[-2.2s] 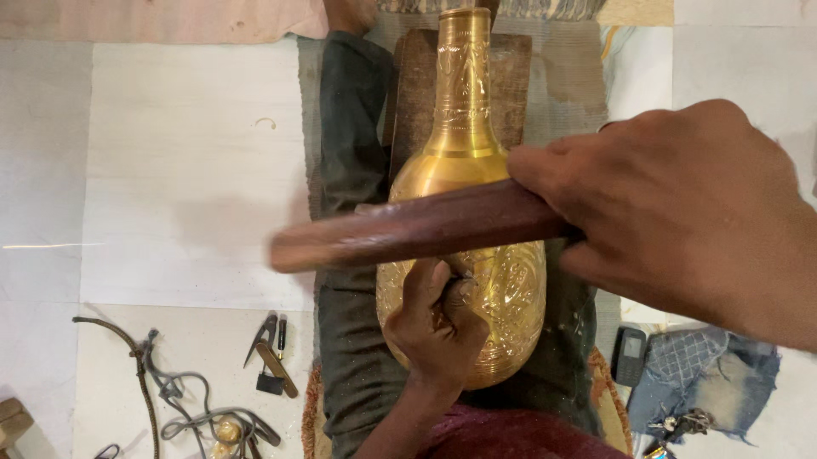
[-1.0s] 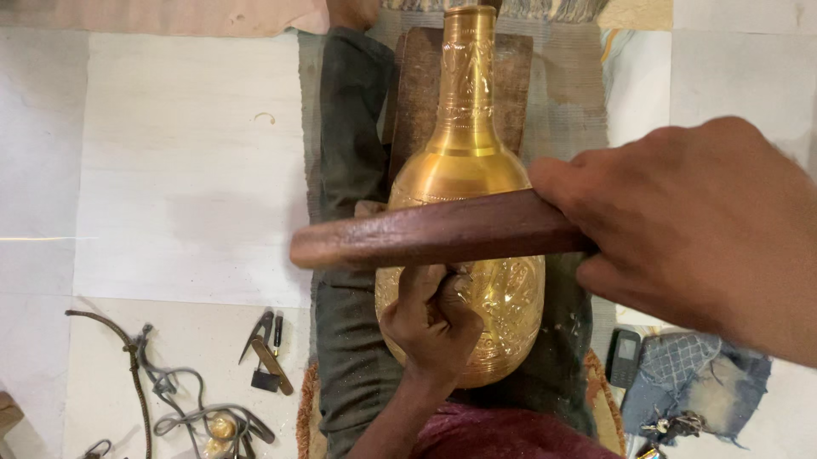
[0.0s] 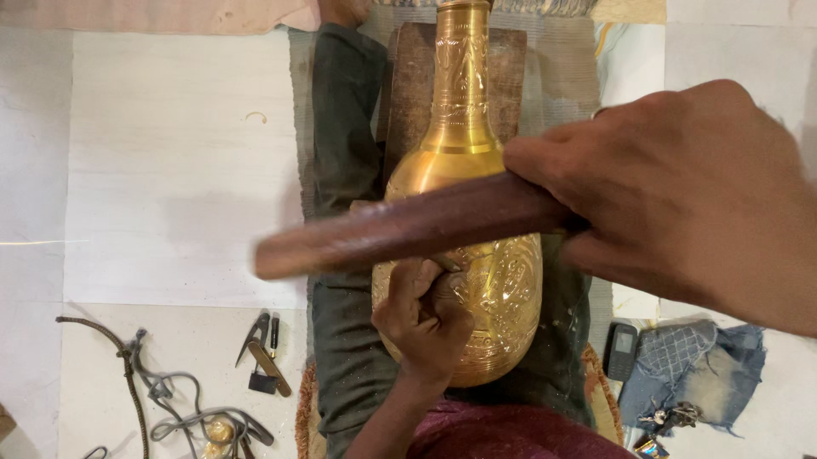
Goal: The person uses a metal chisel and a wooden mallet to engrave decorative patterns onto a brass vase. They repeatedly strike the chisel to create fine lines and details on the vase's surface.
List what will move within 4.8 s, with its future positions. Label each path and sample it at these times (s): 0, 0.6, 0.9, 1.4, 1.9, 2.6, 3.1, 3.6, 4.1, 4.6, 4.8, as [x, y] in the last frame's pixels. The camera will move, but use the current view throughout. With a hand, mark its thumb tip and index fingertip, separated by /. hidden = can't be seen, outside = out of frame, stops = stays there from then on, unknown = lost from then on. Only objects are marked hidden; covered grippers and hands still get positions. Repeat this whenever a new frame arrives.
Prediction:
wooden mallet stick: [419, 227] [502, 152] [579, 289] [660, 264] [609, 275] [605, 294] [648, 270] [661, 253] [601, 250] [575, 234] [568, 230]
metal chisel: [447, 263] [389, 240] [494, 220] [515, 235] [513, 239] [503, 244] [504, 233] [500, 233] [482, 233] [450, 230] [457, 234]
left hand: [438, 284]/[427, 238] [429, 255]/[394, 222] [466, 249]/[486, 201] [446, 273]/[512, 214] [446, 271]/[505, 220] [448, 265]/[506, 221] [453, 269]/[505, 216] [447, 256]/[500, 216] [433, 260]/[471, 220] [425, 249]/[449, 214] [422, 260]/[450, 217]
right hand: [587, 229]/[564, 187] [564, 248]/[566, 200] [546, 354]/[558, 333] [615, 349]/[647, 304] [640, 339]/[669, 285] [640, 351]/[649, 305] [647, 332]/[660, 285] [662, 324]/[675, 270] [641, 314]/[646, 248] [650, 304]/[633, 221] [648, 298]/[633, 204]

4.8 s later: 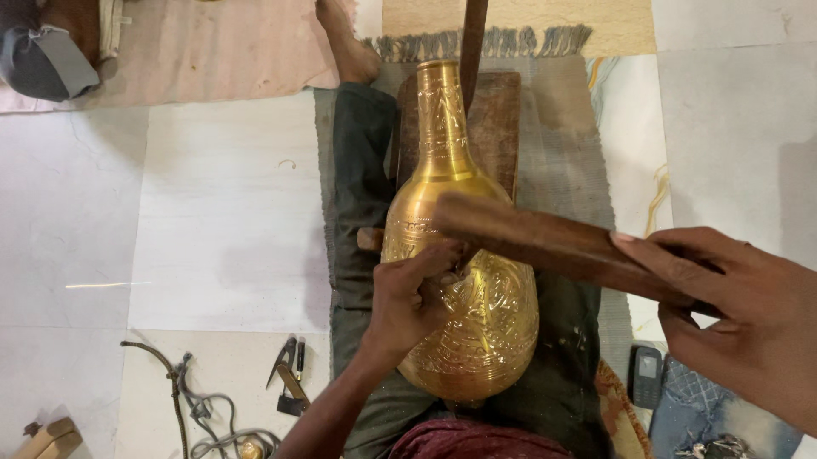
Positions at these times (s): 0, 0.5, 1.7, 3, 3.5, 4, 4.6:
wooden mallet stick: [572, 250] [545, 230] [566, 315] [610, 339] [745, 297] [444, 229] [353, 277]
metal chisel: [465, 258] [449, 254] [401, 140] [400, 179] [425, 268] [442, 274] hidden
left hand: [433, 283]/[457, 242] [436, 268]/[444, 245] [418, 85]/[428, 104] [397, 218]/[402, 192] [457, 280]/[430, 250] [463, 278]/[450, 265] [468, 287]/[455, 273]
right hand: [659, 314]/[631, 222] [662, 274]/[593, 198] [538, 319]/[517, 306] [577, 369]/[568, 332] [643, 337]/[651, 329] [603, 254]/[576, 211] [513, 261]/[511, 228]

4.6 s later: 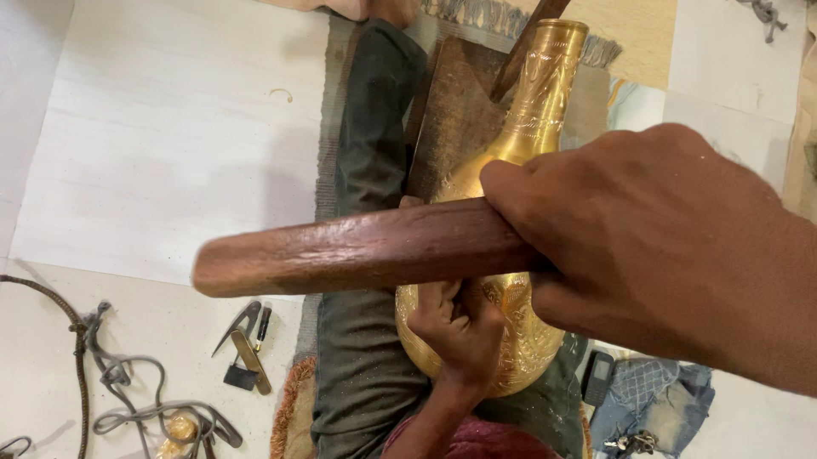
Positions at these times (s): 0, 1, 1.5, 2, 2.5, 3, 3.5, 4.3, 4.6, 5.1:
wooden mallet stick: [377, 249] [390, 229] [383, 216] [446, 219] [469, 170] [456, 120] [448, 126] [435, 127] [491, 195] [493, 198]
metal chisel: hidden [469, 264] [469, 257] [455, 269] [470, 244] [475, 223] [466, 225] [469, 228] [478, 240] [478, 243]
left hand: [472, 277]/[463, 259] [475, 266]/[466, 242] [475, 264]/[464, 232] [477, 254]/[461, 231] [481, 259]/[479, 230] [476, 252]/[491, 237] [467, 252]/[475, 217] [467, 256]/[472, 222] [458, 259]/[477, 237] [460, 255]/[477, 227]
right hand: [574, 265]/[575, 230] [571, 238]/[589, 211] [565, 241]/[564, 194] [602, 247]/[599, 209] [598, 251]/[591, 200] [635, 229]/[621, 185] [625, 229]/[631, 188] [610, 235]/[616, 188] [623, 235]/[623, 197] [630, 241]/[631, 197]

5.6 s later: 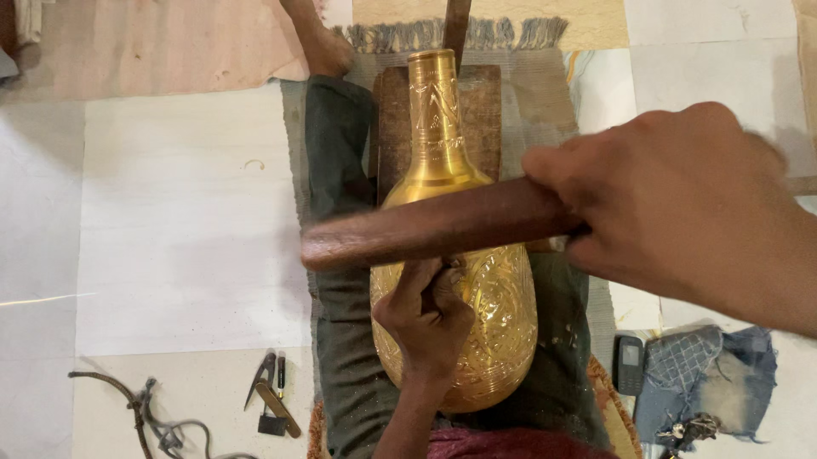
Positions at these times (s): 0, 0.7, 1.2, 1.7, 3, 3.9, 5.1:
wooden mallet stick: [440, 224] [594, 307] [562, 281] [603, 242] [622, 194] [611, 215] [604, 257]
metal chisel: [448, 263] [315, 264] [481, 205] [491, 217] [493, 210] [495, 213] [498, 221]
left hand: [435, 273]/[438, 236] [346, 278]/[320, 251] [446, 228]/[475, 183] [445, 234]/[489, 194] [451, 236]/[500, 188] [458, 243]/[504, 191] [463, 252]/[495, 204]
right hand: [572, 219]/[562, 188] [548, 345]/[557, 335] [547, 335]/[578, 295] [603, 319]/[627, 257] [623, 285]/[640, 210] [623, 292]/[626, 224] [613, 329]/[624, 263]

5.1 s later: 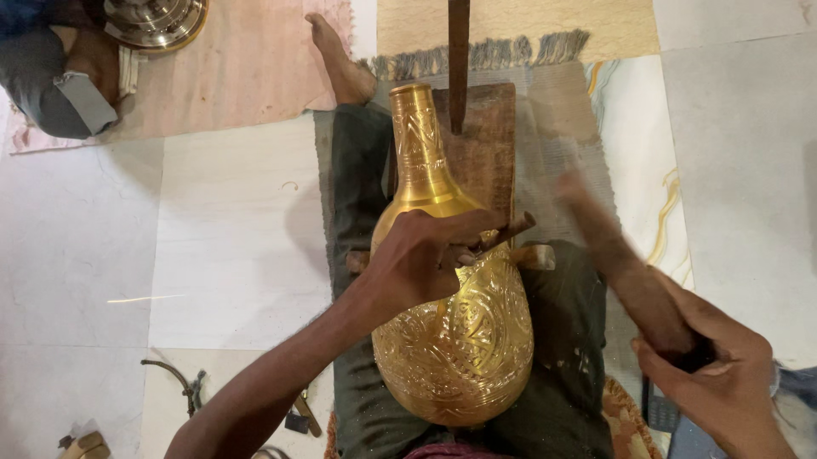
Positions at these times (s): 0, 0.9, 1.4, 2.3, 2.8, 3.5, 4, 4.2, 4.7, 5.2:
wooden mallet stick: [632, 274] [618, 370] [607, 379] [581, 343] [609, 354] [602, 344] [637, 363] [627, 305] [645, 323] [665, 345]
metal chisel: [503, 236] [356, 223] [317, 328] hidden hidden [500, 303] [526, 336] [526, 324] [524, 326] [514, 322]
engraved brass vase: [447, 284] [447, 284] [447, 284] [446, 270] [450, 264] [448, 271] stops
left hand: [470, 265]/[499, 219] [384, 253]/[369, 224] [337, 338]/[315, 327] [453, 93]/[461, 91] [467, 97]/[476, 77] [478, 326]/[494, 300] [470, 329]/[515, 323] [470, 324]/[518, 312] [475, 328]/[522, 311] [474, 331]/[514, 311]
right hand: [643, 351]/[654, 280] [597, 427]/[610, 382] [572, 426]/[573, 398] [551, 371]/[537, 339] [567, 383]/[554, 360] [566, 372]/[561, 364] [585, 399]/[594, 389] [601, 385]/[616, 373] [681, 381]/[687, 363] [653, 381]/[664, 367]

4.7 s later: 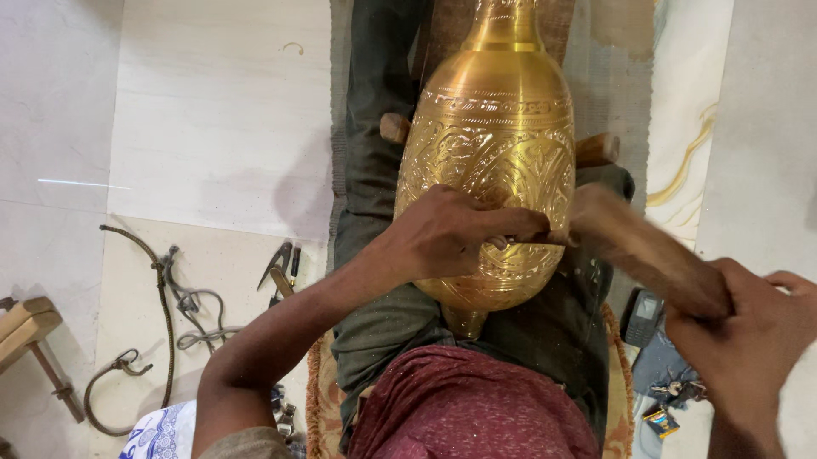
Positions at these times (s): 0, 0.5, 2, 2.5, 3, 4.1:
wooden mallet stick: [648, 252] [658, 276] [715, 347] [653, 288] [596, 286] [616, 280]
metal chisel: [536, 238] [534, 229] [550, 244] [544, 249] [528, 216] [519, 245]
left hand: [481, 237]/[541, 221] [485, 237]/[544, 214] [494, 232]/[560, 229] [486, 233]/[553, 233] [483, 246]/[522, 199] [456, 245]/[517, 225]
right hand: [668, 308]/[682, 291] [639, 307]/[650, 296] [649, 321]/[667, 316] [665, 335]/[684, 319] [554, 321]/[566, 323] [607, 319]/[634, 301]

